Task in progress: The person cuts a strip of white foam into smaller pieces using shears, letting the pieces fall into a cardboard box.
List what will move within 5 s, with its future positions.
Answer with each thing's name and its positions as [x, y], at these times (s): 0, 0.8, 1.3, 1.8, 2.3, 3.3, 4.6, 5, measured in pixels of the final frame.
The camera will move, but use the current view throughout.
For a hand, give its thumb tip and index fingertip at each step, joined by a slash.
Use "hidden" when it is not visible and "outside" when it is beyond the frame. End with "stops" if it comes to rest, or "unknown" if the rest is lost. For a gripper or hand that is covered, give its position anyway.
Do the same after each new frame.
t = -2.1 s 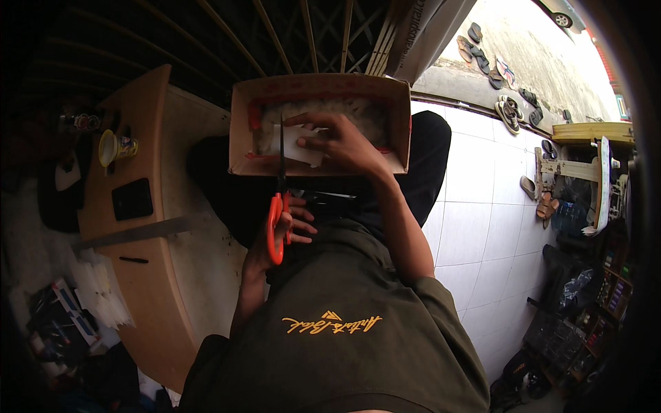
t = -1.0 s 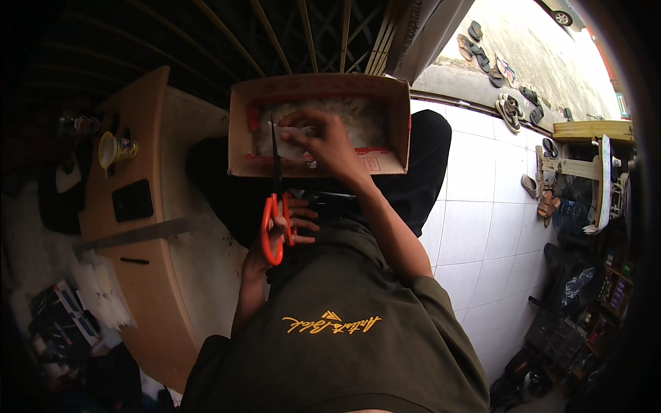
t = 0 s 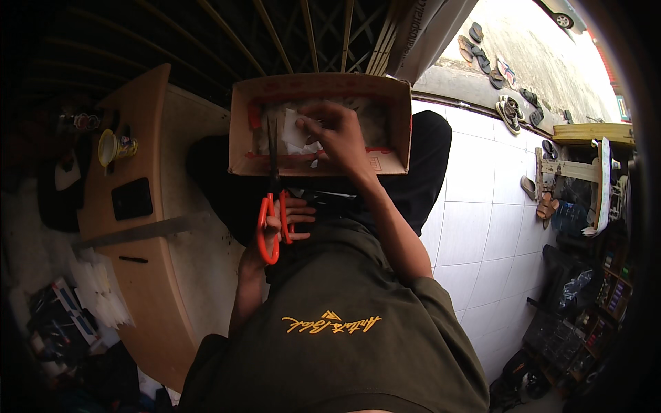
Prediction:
white foam strip: [295, 134] [281, 138] [294, 134] [289, 134] [289, 138] [283, 138] [277, 136] [276, 140]
left hand: [268, 219]/[301, 199] [284, 192]/[294, 219] [264, 204]/[305, 211] [279, 213]/[301, 202] [283, 194]/[296, 221] [284, 195]/[294, 217] [269, 220]/[299, 196] [282, 192]/[294, 218]
right hand: [300, 123]/[302, 114] [285, 142]/[285, 124] [297, 133]/[296, 119] [291, 130]/[292, 124] [289, 139]/[289, 135] [285, 142]/[287, 138] stops

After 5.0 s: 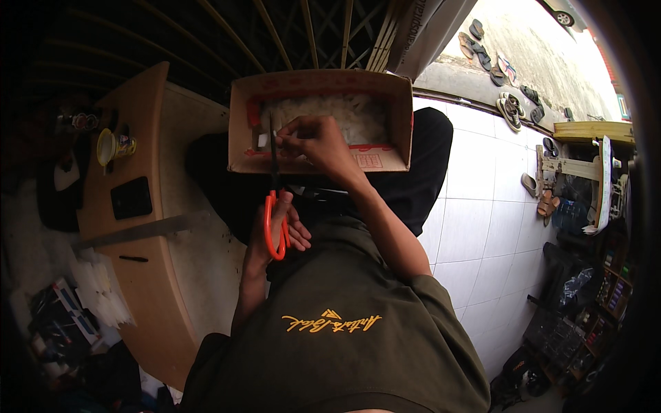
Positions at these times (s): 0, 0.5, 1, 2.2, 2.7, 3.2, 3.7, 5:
left hand: [283, 190]/[295, 216] [276, 193]/[304, 206] stops
right hand: [281, 139]/[284, 138] [310, 136]/[312, 131] [365, 125]/[364, 124] [357, 114]/[354, 105] [330, 111]/[319, 104] [328, 118]/[324, 109] [346, 114]/[340, 112] [348, 126]/[341, 113]

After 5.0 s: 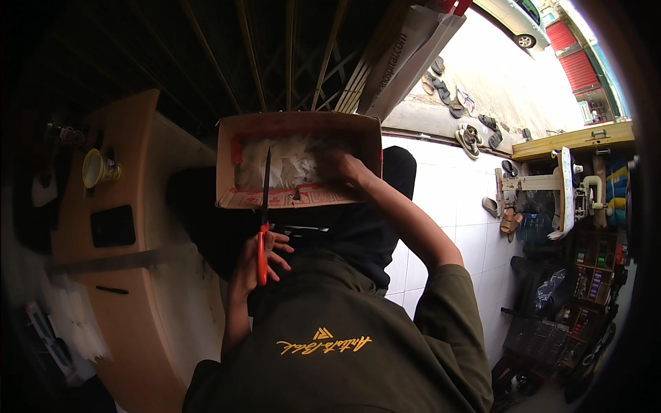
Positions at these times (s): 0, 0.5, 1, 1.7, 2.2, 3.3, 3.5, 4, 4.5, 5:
orange-handled shears: [264, 217] [265, 219] [266, 217] [280, 216] [332, 221] [339, 219] [339, 217] [334, 209] stops
white foam scrap: hidden hidden hidden hidden hidden [284, 159] [294, 154] [315, 166] [309, 166] [309, 169]
left hand: [266, 232]/[284, 239] [267, 233]/[283, 239] [269, 231]/[285, 239] [295, 237]/[298, 238] [325, 241]/[317, 241] [283, 158]/[273, 156] [292, 154]/[288, 150] [315, 162]/[311, 159] stops
right hand: [319, 165]/[313, 153] [313, 163]/[309, 137] [337, 147]/[338, 140] [291, 252]/[296, 244] [316, 255]/[314, 238] [331, 258]/[336, 232] [328, 260]/[340, 226] [323, 241]/[336, 225] [324, 239]/[336, 234] [319, 237]/[339, 230]

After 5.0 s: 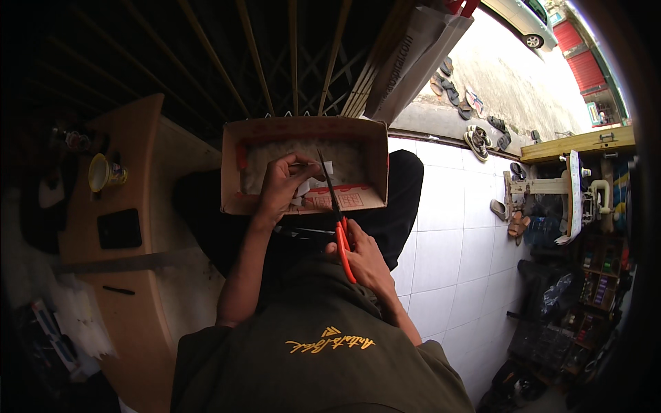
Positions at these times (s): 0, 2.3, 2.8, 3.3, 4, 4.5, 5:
left hand: [317, 167]/[315, 164] [303, 159]/[304, 152] [312, 164]/[308, 156] [315, 168]/[314, 164] [315, 172]/[316, 166] [315, 167]/[314, 162] [318, 172]/[314, 163]
right hand: [324, 243]/[345, 236] [321, 259]/[340, 242] [320, 254]/[338, 243] [325, 238]/[340, 243] [322, 240]/[339, 238] [325, 249]/[342, 242] [326, 235]/[343, 245]

